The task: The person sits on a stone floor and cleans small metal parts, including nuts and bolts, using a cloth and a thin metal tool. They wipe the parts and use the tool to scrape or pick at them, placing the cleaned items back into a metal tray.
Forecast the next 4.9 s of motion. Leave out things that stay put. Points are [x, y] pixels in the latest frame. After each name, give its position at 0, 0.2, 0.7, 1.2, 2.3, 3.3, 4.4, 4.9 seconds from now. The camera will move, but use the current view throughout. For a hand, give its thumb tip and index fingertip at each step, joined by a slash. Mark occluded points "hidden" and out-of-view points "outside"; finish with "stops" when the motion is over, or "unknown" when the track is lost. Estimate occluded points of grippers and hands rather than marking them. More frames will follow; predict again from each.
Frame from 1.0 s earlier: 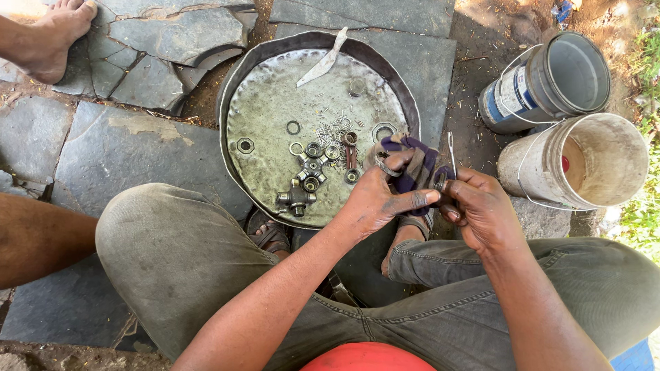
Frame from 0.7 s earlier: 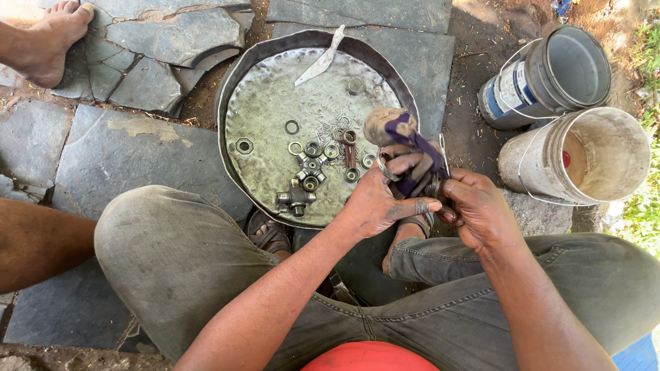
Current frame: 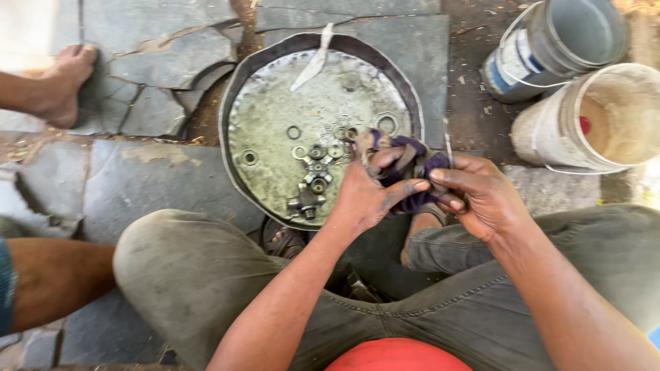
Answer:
purple and tan cloth: [406, 168] [404, 183] [406, 183] [399, 174] [422, 155] [405, 190] stops
thin metal tool: [449, 144] [445, 160] hidden hidden [491, 130] [441, 186] [421, 192] [420, 200]
left hand: [424, 188]/[410, 157] [424, 186]/[415, 162] [420, 185]/[411, 163] [419, 182]/[415, 167] [409, 170]/[382, 178] [418, 191]/[400, 183] [409, 190]/[396, 189] [410, 190]/[400, 184]
right hand: [438, 172]/[431, 174] [432, 182]/[423, 175] [426, 192]/[422, 181] [418, 192]/[415, 179] [470, 145]/[475, 136] [437, 183]/[424, 169] [420, 187]/[421, 174] [422, 187]/[424, 176]

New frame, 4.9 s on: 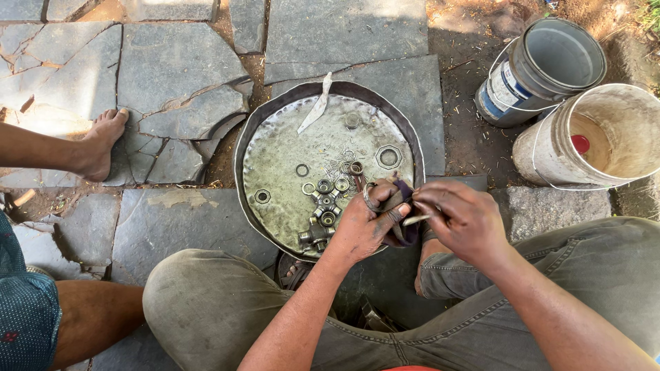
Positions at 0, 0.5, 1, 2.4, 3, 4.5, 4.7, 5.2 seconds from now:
purple and tan cloth: [400, 209] [396, 202] [402, 217] [403, 197] [400, 200] [393, 196] [395, 195] [399, 214]
thin metal tool: [418, 218] [431, 199] [401, 222] [418, 200] [409, 207] [446, 176] [442, 193] [423, 189]
small round metal bearing cap: hidden hidden hidden hidden hidden [411, 189] [409, 194] [405, 208]
left hand: [408, 210]/[398, 204] [409, 212]/[397, 205] [412, 217]/[394, 217] [413, 211]/[410, 193] [406, 208]/[398, 199] [389, 202]/[385, 194] [396, 209]/[392, 196] [398, 213]/[394, 201]
right hand: [419, 206]/[419, 195] [421, 201]/[422, 188] [421, 219]/[415, 196] [421, 199]/[424, 187] [415, 196]/[420, 185] [428, 190]/[431, 180] [424, 201]/[425, 187] [418, 209]/[415, 201]

